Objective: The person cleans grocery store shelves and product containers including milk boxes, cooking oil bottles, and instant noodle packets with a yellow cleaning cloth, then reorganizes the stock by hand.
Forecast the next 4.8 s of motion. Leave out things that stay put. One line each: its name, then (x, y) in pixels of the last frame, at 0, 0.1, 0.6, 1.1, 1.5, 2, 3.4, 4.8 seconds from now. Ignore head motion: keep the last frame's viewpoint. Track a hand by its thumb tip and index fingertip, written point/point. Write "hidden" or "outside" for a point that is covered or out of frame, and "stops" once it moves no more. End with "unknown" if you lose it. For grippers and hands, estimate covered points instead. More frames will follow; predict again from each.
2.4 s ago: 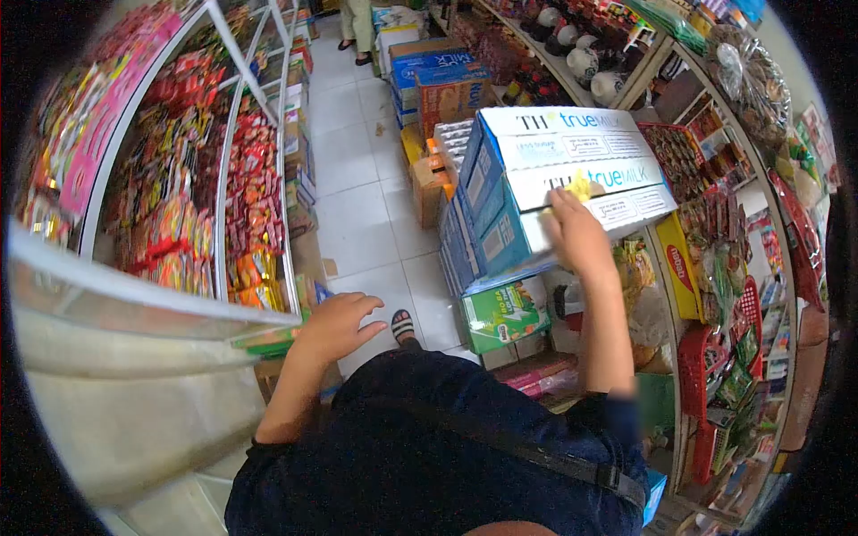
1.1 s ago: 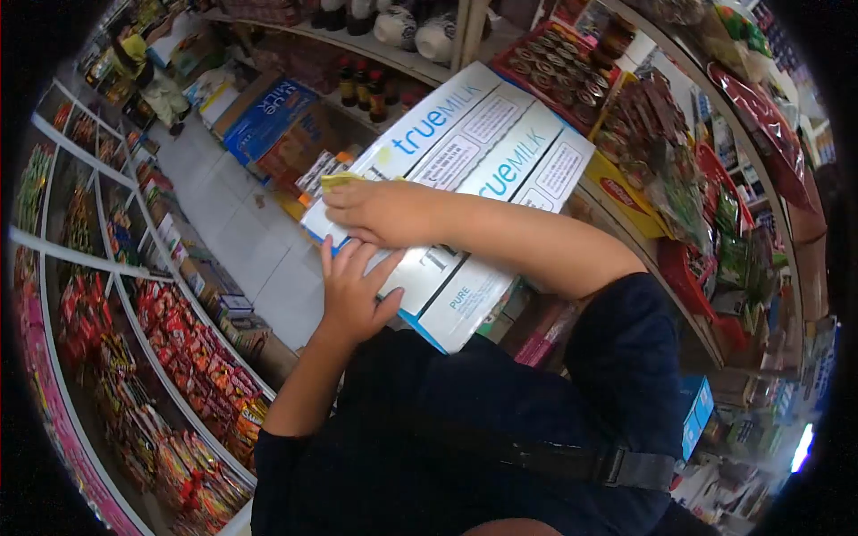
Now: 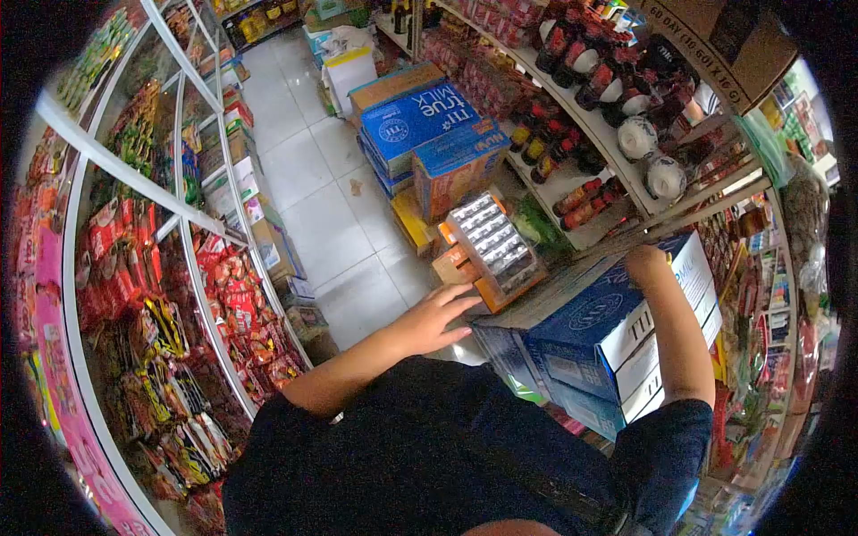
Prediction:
yellow cleaning cloth: (616, 294) (614, 292) (557, 269) (623, 262) (585, 284) (618, 259) (268, 129) (229, 41)
left hand: (468, 330)/(480, 298) (471, 319)/(479, 284) (549, 263)/(559, 258) (635, 275)/(639, 270) (595, 297)/(598, 290) (611, 289)/(614, 288) (251, 136)/(256, 126) (191, 48)/(192, 49)
right hand: (623, 269)/(626, 263) (599, 277)/(598, 270) (582, 301)/(576, 263) (643, 260)/(648, 241) (639, 258)/(644, 239) (641, 256)/(644, 240) (282, 138)/(274, 125) (228, 43)/(229, 41)

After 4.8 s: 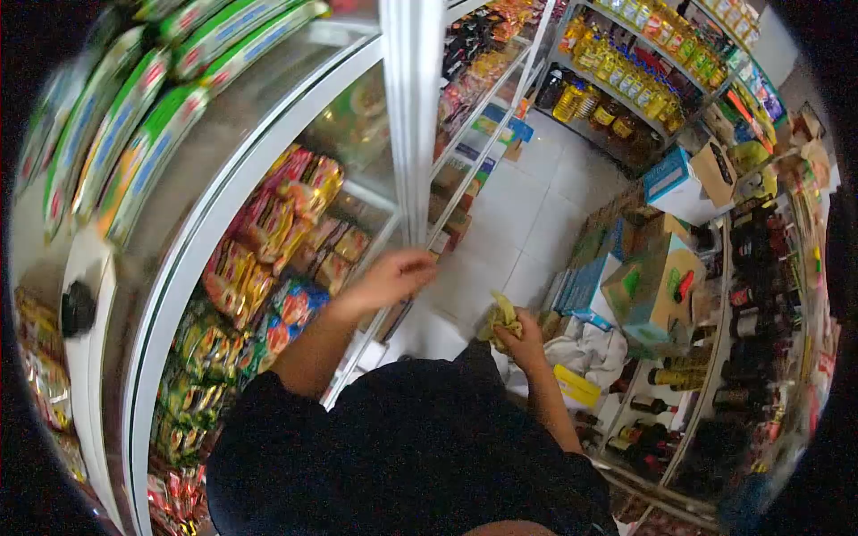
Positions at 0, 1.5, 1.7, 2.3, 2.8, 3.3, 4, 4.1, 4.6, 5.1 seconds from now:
yellow cleaning cloth: (504, 319) (469, 104) (490, 79) (462, 115) (469, 90) (434, 122) (408, 156) (406, 161) (476, 99) (486, 65)
left hand: (428, 278)/(432, 272) (467, 168)/(440, 140) (463, 156)/(442, 142) (465, 132)/(441, 130) (493, 106)/(483, 89) (449, 139)/(437, 126) (430, 173)/(410, 167) (420, 159)/(402, 153) (491, 111)/(482, 105) (466, 118)/(444, 107)
right hand: (498, 328)/(506, 315) (479, 108)/(466, 100) (493, 82)/(483, 77) (476, 120)/(461, 113) (486, 101)/(472, 87) (488, 105)/(473, 87) (487, 109)/(469, 87) (488, 109)/(469, 87) (493, 114)/(471, 88) (493, 65)/(490, 56)

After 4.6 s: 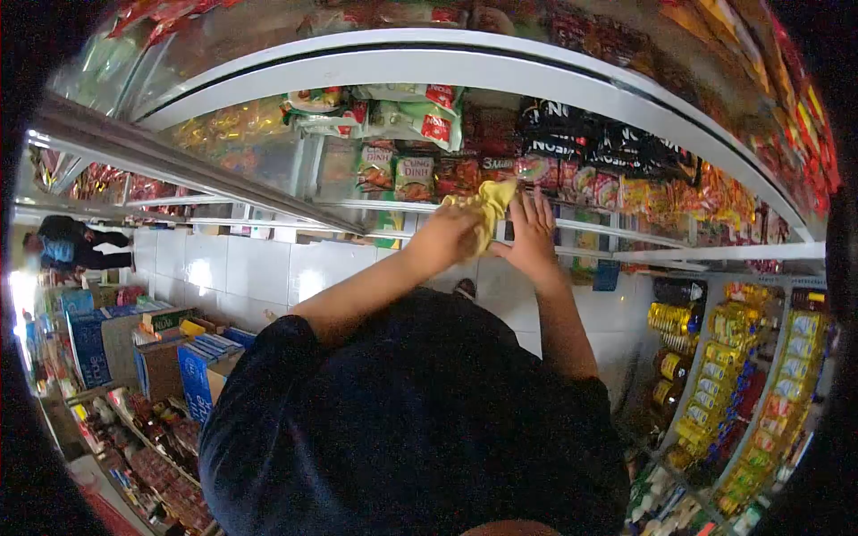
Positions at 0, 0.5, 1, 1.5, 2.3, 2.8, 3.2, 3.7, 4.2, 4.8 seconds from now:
yellow cleaning cloth: (483, 209) (600, 197) (544, 172) (611, 211) (789, 246) (756, 256) (742, 348) (706, 401) (676, 436) (731, 392)
cooking oil bottle with blue cap: hidden hidden hidden hidden (723, 327) (723, 327) (723, 327) (723, 327) (707, 344) (721, 381)
left hand: (471, 239)/(477, 222) (430, 211)/(425, 174) (426, 231)/(418, 177) (431, 226)/(443, 191) (642, 270)/(649, 252) (683, 333)/(690, 325) (717, 332)/(715, 322) (742, 371)/(750, 364) (728, 353)/(729, 351) (741, 390)/(739, 389)
right hand: (495, 243)/(514, 192) (606, 207)/(619, 196) (533, 187)/(548, 177) (594, 218)/(611, 211) (783, 244)/(798, 260) (749, 267)/(758, 263) (738, 351)/(742, 346) (637, 427)/(630, 429) (682, 432)/(673, 435) (733, 393)/(729, 392)

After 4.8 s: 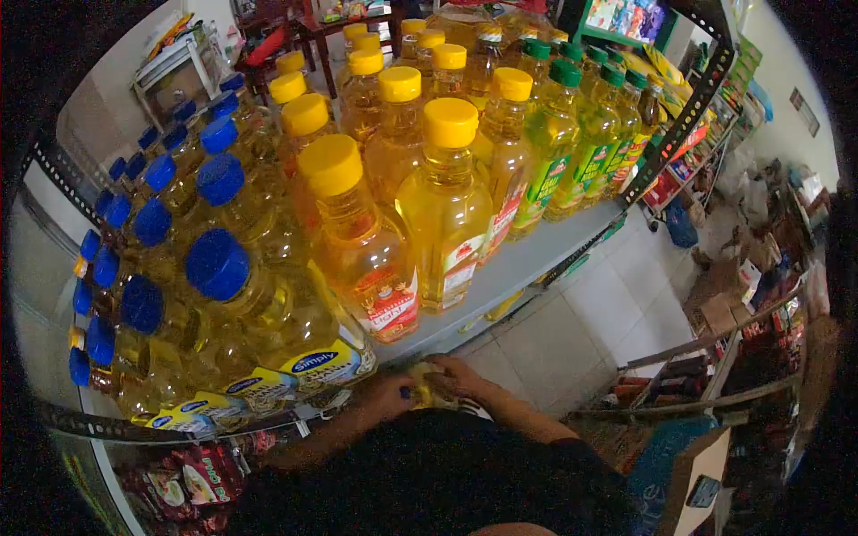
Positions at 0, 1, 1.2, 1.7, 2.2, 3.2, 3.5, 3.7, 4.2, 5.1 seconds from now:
yellow cleaning cloth: (426, 371) hidden hidden hidden (498, 408) (477, 396) (474, 433) (464, 423) (566, 395) (539, 369)
cooking oil bottle with blue cap: (418, 393) (461, 398) (468, 396) (465, 394) (460, 431) (441, 415) (404, 422) (385, 409) (422, 363) (472, 365)
left hand: (419, 403)/(416, 387) (484, 399)/(480, 387) (485, 396)/(481, 386) (482, 399)/(476, 389) (485, 479)/(477, 469) (460, 469)/(455, 407) (455, 442)/(440, 377) (441, 421)/(417, 362) (477, 407)/(475, 356) (467, 425)/(455, 362)
right hand: (427, 376)/(425, 361) (437, 368)/(426, 370) (445, 384)/(437, 379) (447, 377)/(442, 376) (472, 384)/(445, 377) (492, 436)/(432, 396) (481, 468)/(446, 431) (461, 453)/(440, 427) (532, 432)/(549, 375) (498, 379)/(584, 314)

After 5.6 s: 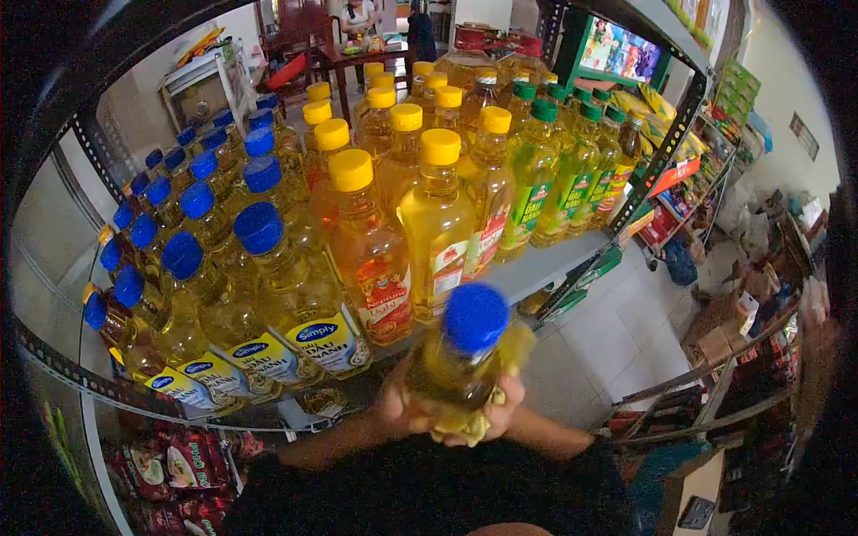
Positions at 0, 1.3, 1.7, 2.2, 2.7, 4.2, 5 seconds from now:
yellow cleaning cloth: (480, 409) hidden (434, 426) (364, 435) (299, 473) (293, 471) (291, 480)
cooking oil bottle with blue cap: (456, 368) (480, 421) (391, 525) (280, 515) (252, 485) (310, 416) (260, 473)
left hand: (428, 419)/(440, 355) (481, 420)/(472, 371) (421, 430)/(405, 411) (340, 444)/(341, 435) (286, 468)/(299, 462) (293, 485)/(298, 487) (290, 487)/(305, 489)
right hand: (437, 430)/(467, 411) (515, 425)/(488, 403) (426, 470)/(384, 441) (328, 472)/(311, 433) (323, 452)/(322, 433) (367, 359)/(354, 359) (315, 405)/(304, 388)

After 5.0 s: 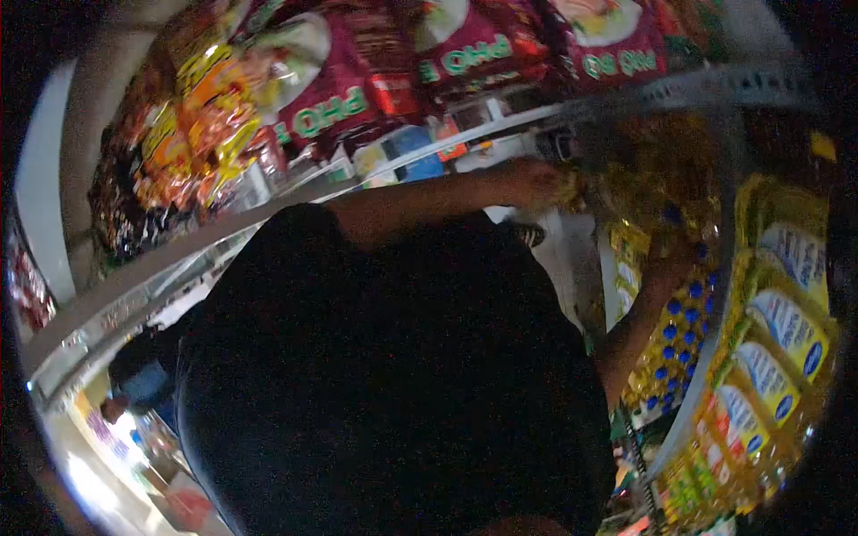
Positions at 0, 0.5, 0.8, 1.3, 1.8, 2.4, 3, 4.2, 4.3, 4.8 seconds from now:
yellow cleaning cloth: (568, 188) (599, 182) (586, 190) hidden hidden (669, 202) (654, 190) (689, 258) (689, 260) (687, 243)
cooking oil bottle with blue cap: (633, 204) (639, 198) (642, 199) (683, 214) (677, 211) (740, 250) (740, 250) hidden hidden hidden
maroon instant pho noodle packet: (603, 35) (603, 35) (603, 35) (603, 35) (603, 35) (624, 83) (618, 184) (671, 226) (671, 228) (662, 208)
left hand: (563, 191)/(547, 196) (583, 192)/(589, 184) (569, 201)/(571, 201) (567, 194)/(566, 193) (591, 79)/(608, 111) (607, 161)/(601, 175) (581, 227)/(567, 231) (658, 208)/(659, 180) (660, 213)/(659, 190) (643, 189)/(646, 169)
right hand: (655, 235)/(675, 226) (663, 205)/(690, 203) (663, 209)/(682, 202) (661, 207)/(688, 195) (662, 198)/(676, 199) (653, 203)/(682, 193) (645, 179)/(652, 157) (681, 259)/(693, 236) (680, 262)/(684, 238) (671, 242)/(691, 218)

